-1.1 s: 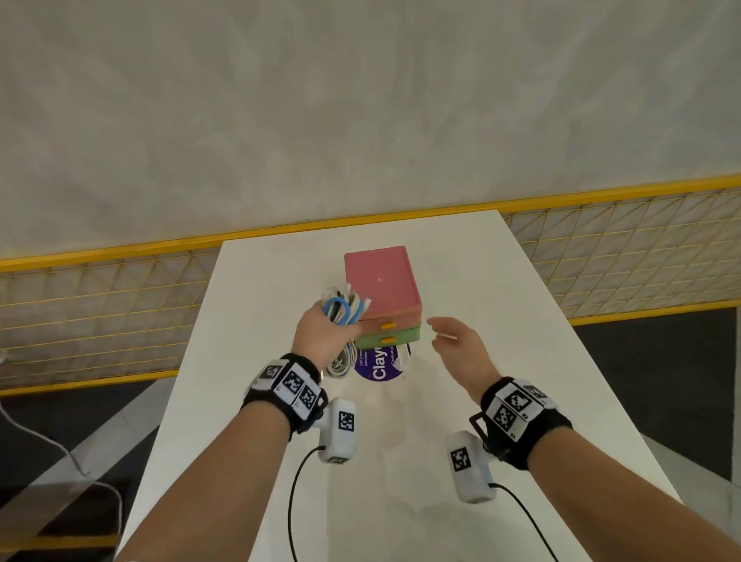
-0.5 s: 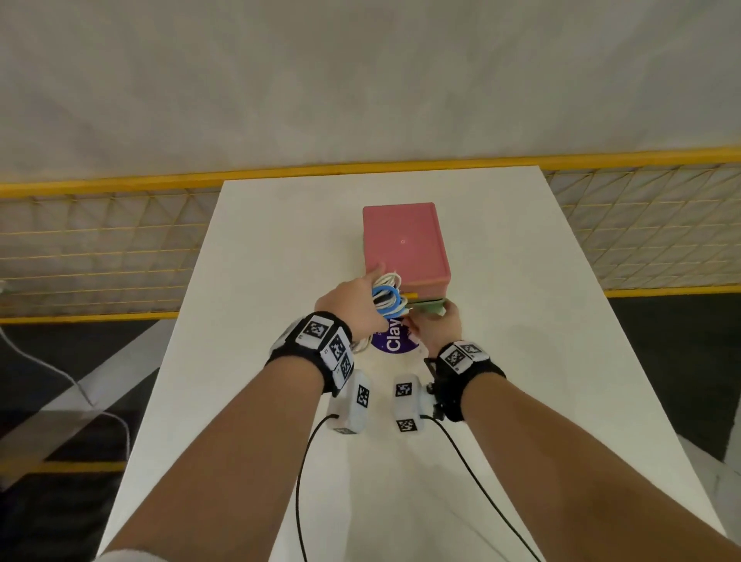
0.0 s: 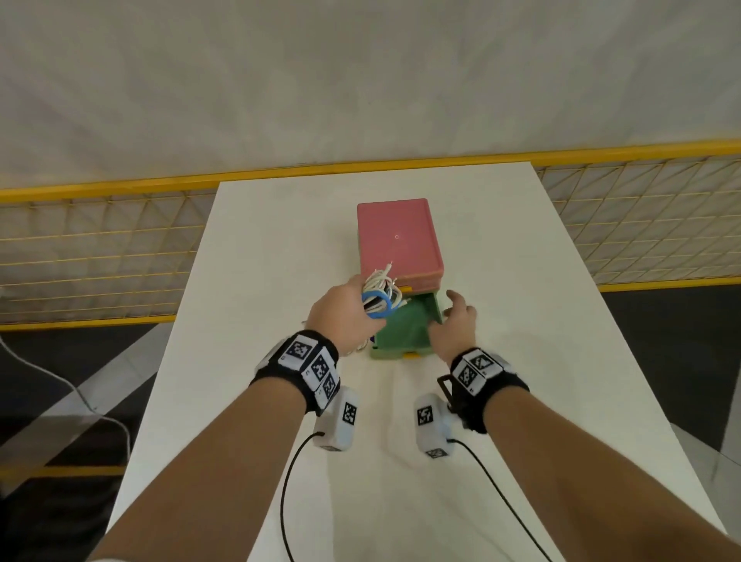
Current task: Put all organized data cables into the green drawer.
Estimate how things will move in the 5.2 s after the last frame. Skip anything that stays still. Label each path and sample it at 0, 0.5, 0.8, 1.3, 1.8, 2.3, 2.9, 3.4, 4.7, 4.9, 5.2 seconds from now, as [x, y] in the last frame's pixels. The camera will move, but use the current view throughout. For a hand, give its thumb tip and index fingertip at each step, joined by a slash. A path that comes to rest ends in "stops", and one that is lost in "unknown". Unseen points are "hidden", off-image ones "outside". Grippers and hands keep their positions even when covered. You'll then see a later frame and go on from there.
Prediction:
bundle of white, blue and black data cables: [380, 297] [392, 302] [398, 305] [408, 310] [410, 319] [414, 321] [408, 316] [403, 321] [404, 314] [395, 310] [397, 309]
left hand: [382, 317]/[375, 289] [405, 318]/[407, 319] [406, 322]/[401, 317] [412, 340]/[391, 305] [416, 344]/[399, 298] [412, 343]/[404, 305] [413, 341]/[409, 314] [404, 336]/[408, 331] [368, 301]/[383, 254] [374, 297]/[382, 258] [378, 296]/[385, 260]
right hand: [430, 323]/[448, 297] [427, 346]/[418, 295] [418, 341]/[418, 294] [423, 341]/[417, 297] [428, 340]/[412, 310] [439, 346]/[416, 311] [435, 357]/[417, 331] [420, 361]/[413, 337] [426, 340]/[410, 329] [419, 325]/[410, 314] [433, 358]/[413, 333]

